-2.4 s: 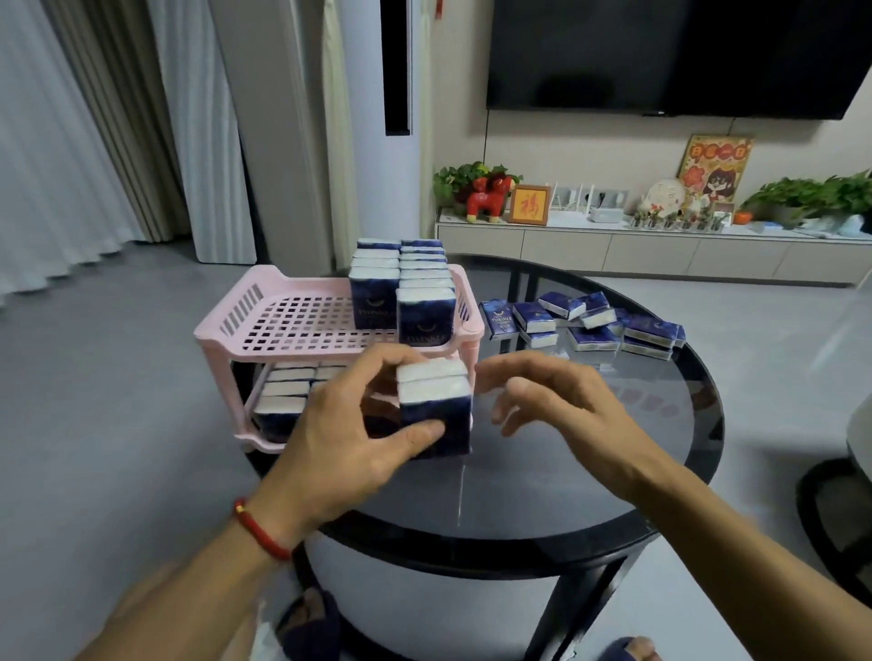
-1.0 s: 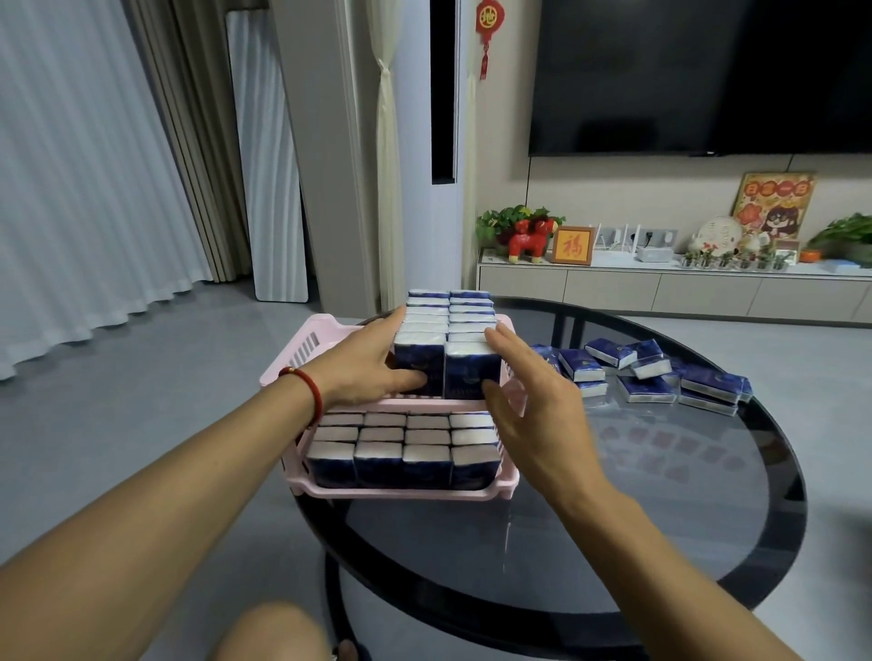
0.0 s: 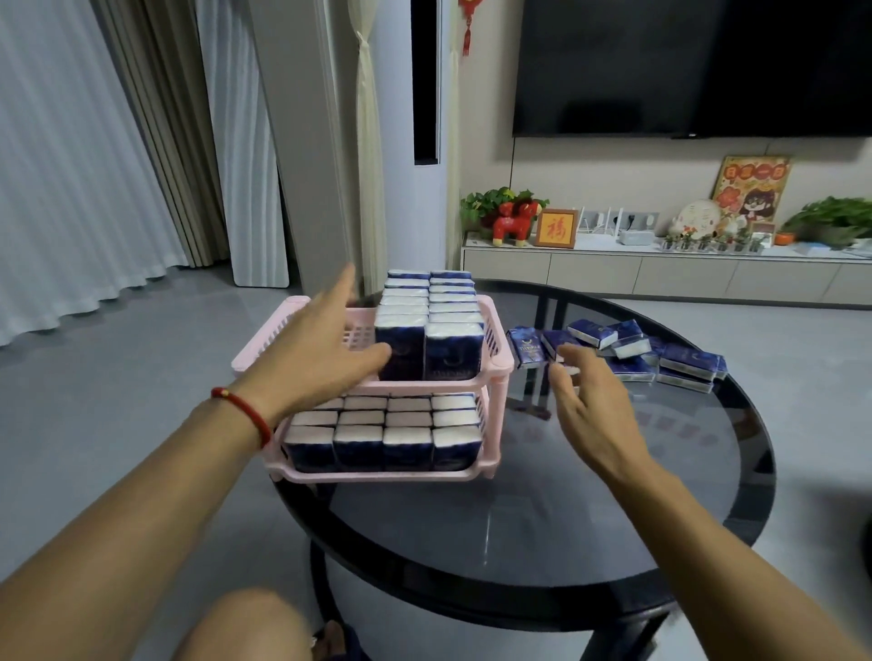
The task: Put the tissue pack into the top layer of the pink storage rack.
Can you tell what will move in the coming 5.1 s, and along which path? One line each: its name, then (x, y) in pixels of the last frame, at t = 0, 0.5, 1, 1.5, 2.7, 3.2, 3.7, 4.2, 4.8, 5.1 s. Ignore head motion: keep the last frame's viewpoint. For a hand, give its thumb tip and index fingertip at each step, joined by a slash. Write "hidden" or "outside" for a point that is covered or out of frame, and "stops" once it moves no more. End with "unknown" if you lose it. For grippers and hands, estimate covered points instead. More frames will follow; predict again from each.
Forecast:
blue tissue pack: (526, 345) (526, 345) (533, 370) (575, 540) (386, 346) (394, 350) stops
blue tissue pack: (688, 361) (688, 361) (688, 361) (688, 361) (688, 361) (688, 361) (688, 361) (688, 361) (688, 361) (636, 360)
left hand: (388, 348)/(356, 265) (556, 538)/(563, 495) (554, 521)/(558, 485) (544, 511)/(531, 489) (374, 352)/(382, 309) (387, 361)/(394, 311) (387, 368)/(380, 304) (553, 493)/(585, 467) (585, 477)/(580, 457) (592, 465)/(586, 435)
right hand: (554, 365)/(555, 353) (537, 400)/(536, 359) (541, 406)/(531, 379) (569, 564)/(565, 510) (454, 375)/(464, 310) (456, 363)/(461, 322) (468, 360)/(492, 302) (616, 440)/(628, 407) (642, 360)/(627, 338) (658, 348)/(646, 360)

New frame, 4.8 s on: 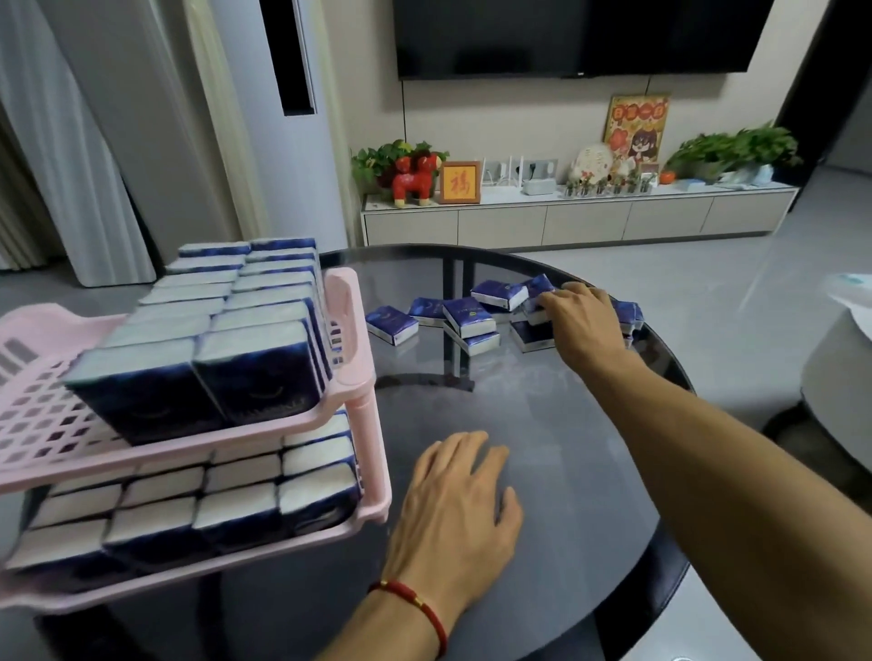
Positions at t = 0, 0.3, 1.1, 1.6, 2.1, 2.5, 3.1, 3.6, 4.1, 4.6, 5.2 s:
blue tissue pack: (617, 315) (551, 326) (494, 477) (513, 471) (492, 502) (471, 534) (358, 627) outside (114, 303) (113, 326) (125, 317)
blue tissue pack: (603, 341) (603, 341) (603, 341) (594, 364) (545, 518) (510, 530) (364, 566) outside (126, 252) (130, 279) (140, 273)
left hand: (506, 489)/(500, 459) (513, 476)/(503, 431) (456, 489)/(488, 475) (530, 482)/(492, 417) (506, 515)/(485, 495) (480, 555)/(466, 501) (383, 656)/(387, 522) outside (126, 312)/(146, 259) (138, 357)/(173, 292) (144, 350)/(139, 230)
right hand: (557, 321)/(539, 298) (575, 308)/(563, 325) (606, 347)/(605, 304) (615, 383)/(605, 353) (518, 538)/(506, 518) (485, 561)/(492, 465) outside/(361, 530) (266, 526)/(237, 474) (357, 471)/(306, 443) (354, 467)/(300, 437) (359, 464)/(306, 436)

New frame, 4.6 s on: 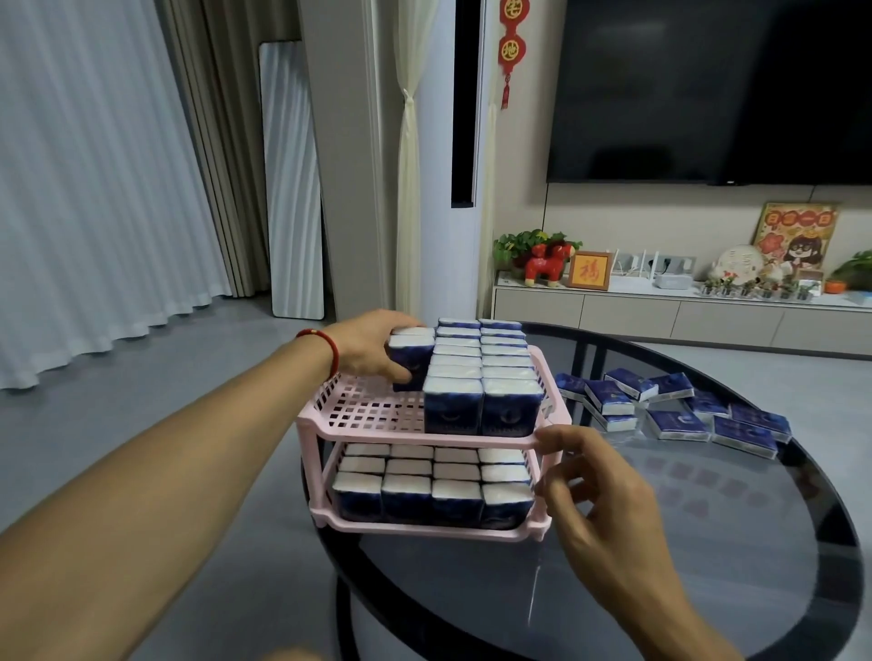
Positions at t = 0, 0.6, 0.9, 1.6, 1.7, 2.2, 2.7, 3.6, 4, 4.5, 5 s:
blue tissue pack: (609, 398) (609, 398) (609, 398) (609, 398) (609, 398) (609, 398) (609, 398) (614, 518) (612, 537) (600, 556) (568, 546)
blue tissue pack: (616, 420) (616, 420) (616, 420) (616, 420) (616, 420) (616, 420) (616, 420) (616, 420) (600, 416) (693, 538) (623, 591)
left hand: (411, 381)/(431, 345) (410, 378)/(414, 304) (412, 371)/(419, 323) (415, 374)/(411, 300) (415, 372)/(410, 297) (405, 340)/(396, 274) (613, 567)/(642, 551) (619, 533)/(614, 512) (610, 541)/(609, 515) (597, 545)/(605, 510) (589, 617)/(590, 520)
right hand: (552, 479)/(534, 448) (556, 478)/(538, 448) (557, 478)/(539, 448) (560, 476)/(544, 448) (563, 475)/(545, 449) (601, 455)/(594, 440) (611, 426)/(619, 392) (626, 450)/(632, 469) (598, 428)/(608, 419) (710, 579)/(669, 497) (637, 612)/(605, 508)

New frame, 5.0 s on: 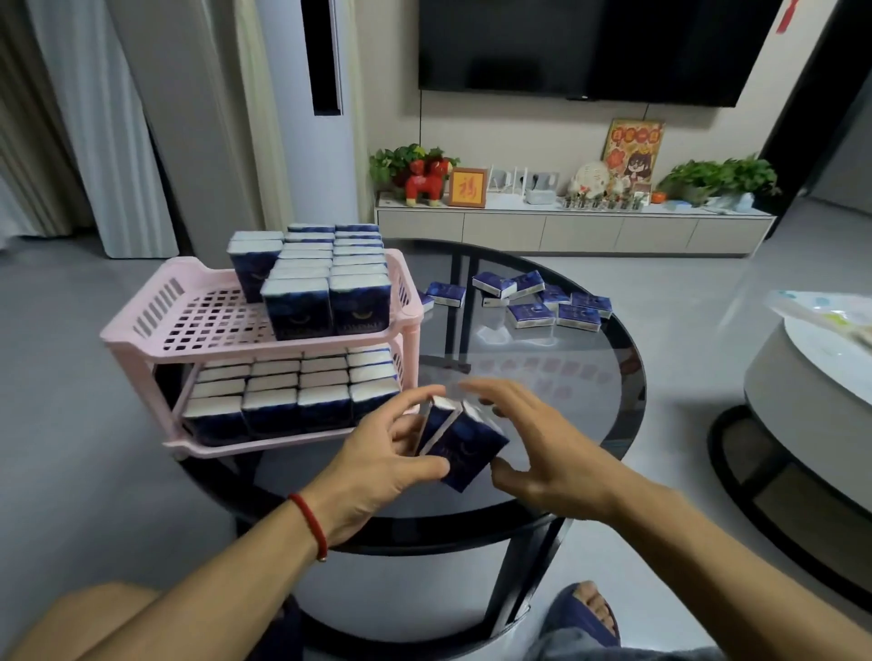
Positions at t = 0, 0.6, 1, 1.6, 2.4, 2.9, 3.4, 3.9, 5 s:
blue tissue pack: (436, 427) (438, 463) (313, 427) (249, 292) (257, 283) (255, 286) (251, 270) stops
blue tissue pack: (471, 446) (439, 433) (306, 385) (242, 251) (251, 249) stops
blue tissue pack: (530, 315) (530, 315) (530, 315) (530, 315) (530, 315) (530, 315) (530, 315) (533, 314) (503, 376)
blue tissue pack: (578, 318) (578, 318) (578, 318) (578, 318) (578, 318) (578, 318) (578, 318) (578, 318) (563, 336)
left hand: (447, 474)/(449, 398) (441, 484)/(437, 411) (318, 445)/(323, 363) (254, 306)/(259, 250) (266, 309)/(259, 227) (254, 314)/(219, 204) (433, 402)/(461, 380) (510, 412)/(509, 401) (492, 368)/(482, 347)
right hand: (486, 461)/(458, 384) (436, 471)/(434, 417) (392, 410)/(389, 380) (399, 376)/(382, 380) (388, 374)/(367, 382) (390, 371)/(373, 385) (504, 354)/(499, 347) (507, 334)/(523, 307) (547, 349)/(563, 345)

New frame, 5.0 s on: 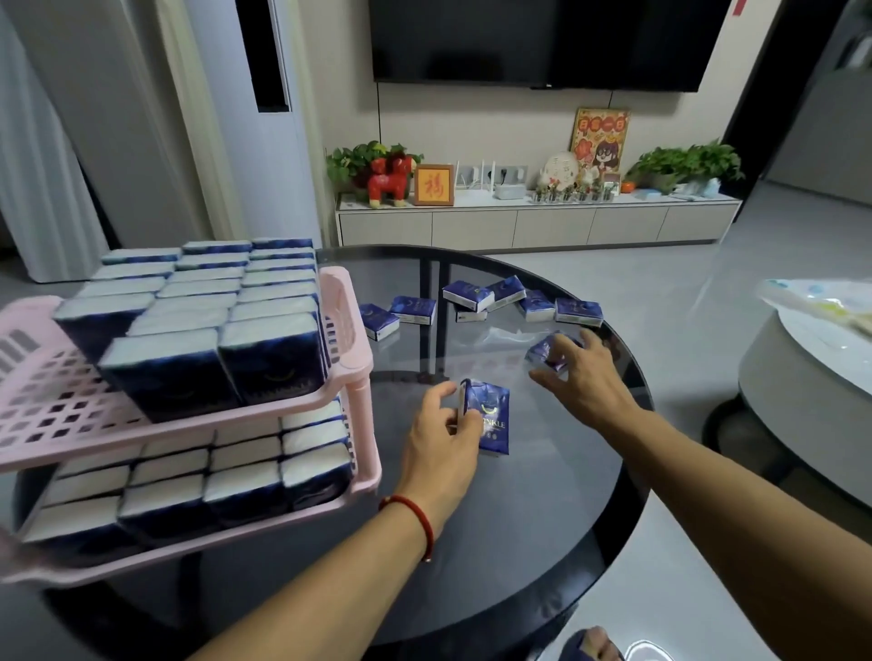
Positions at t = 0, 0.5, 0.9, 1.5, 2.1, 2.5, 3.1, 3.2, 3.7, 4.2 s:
blue tissue pack: (485, 416) (465, 480) (432, 560) (113, 622) (79, 382) (95, 375) (84, 379) (72, 350) stops
blue tissue pack: (550, 353) (520, 459) (440, 494) (145, 494) (98, 318) (117, 313) (98, 318) stops
left hand: (471, 407)/(457, 379) (461, 448)/(462, 417) (430, 546)/(433, 455) (187, 579)/(184, 449) (96, 375)/(118, 285) (118, 390)/(121, 267) (111, 400)/(107, 247) (82, 398)/(33, 223) (509, 488)/(506, 457) (502, 469)/(499, 445)
right hand: (533, 371)/(552, 365) (517, 509)/(519, 400) (453, 533)/(433, 435) (322, 523)/(318, 461) (342, 475)/(307, 465) (343, 458)/(303, 440) (358, 463)/(320, 441) (373, 459)/(340, 436) (569, 400)/(562, 376) (559, 318)/(570, 312)

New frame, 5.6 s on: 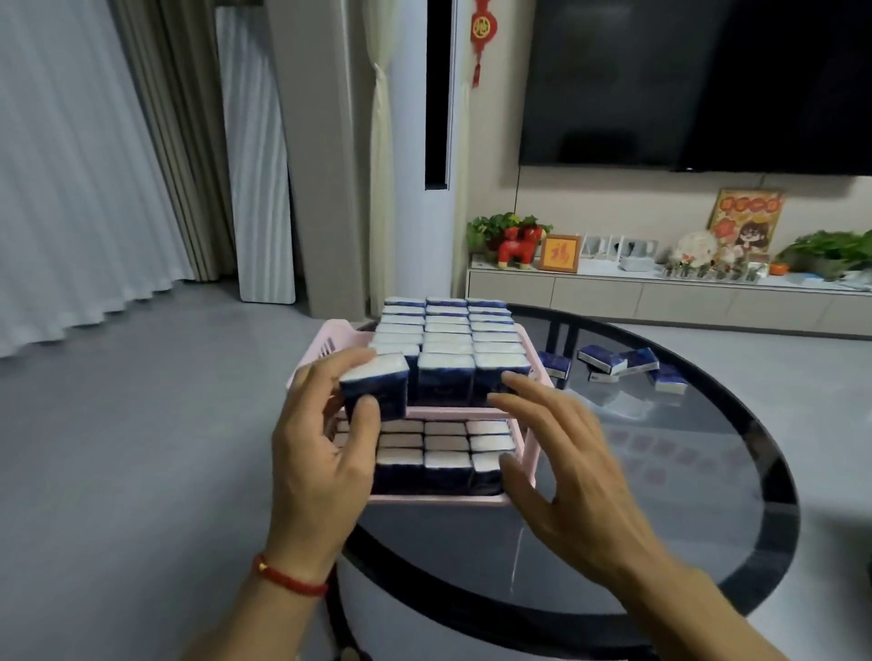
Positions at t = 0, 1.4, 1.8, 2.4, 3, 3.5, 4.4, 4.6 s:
blue tissue pack: (375, 387) (392, 376) stops
blue tissue pack: (555, 364) (555, 364) (555, 364) (555, 364) (553, 363) (592, 385) (689, 437) (689, 437)
blue tissue pack: (532, 369) (532, 369) (532, 369) (532, 369) (532, 369) (532, 369) (593, 438) (613, 458)
left hand: (369, 398)/(374, 357) (413, 293)/(418, 305) (415, 284)/(412, 294) (637, 503)/(664, 480) (609, 492)/(594, 464) (619, 490)/(582, 456) (603, 481)/(578, 422) (618, 484)/(594, 447)
right hand: (502, 457)/(495, 392) (463, 329)/(455, 304) (536, 302)/(524, 289) (612, 452)/(605, 423) (564, 386)/(552, 368) (581, 402)/(561, 379) (630, 464)/(588, 419) (660, 501)/(616, 443)

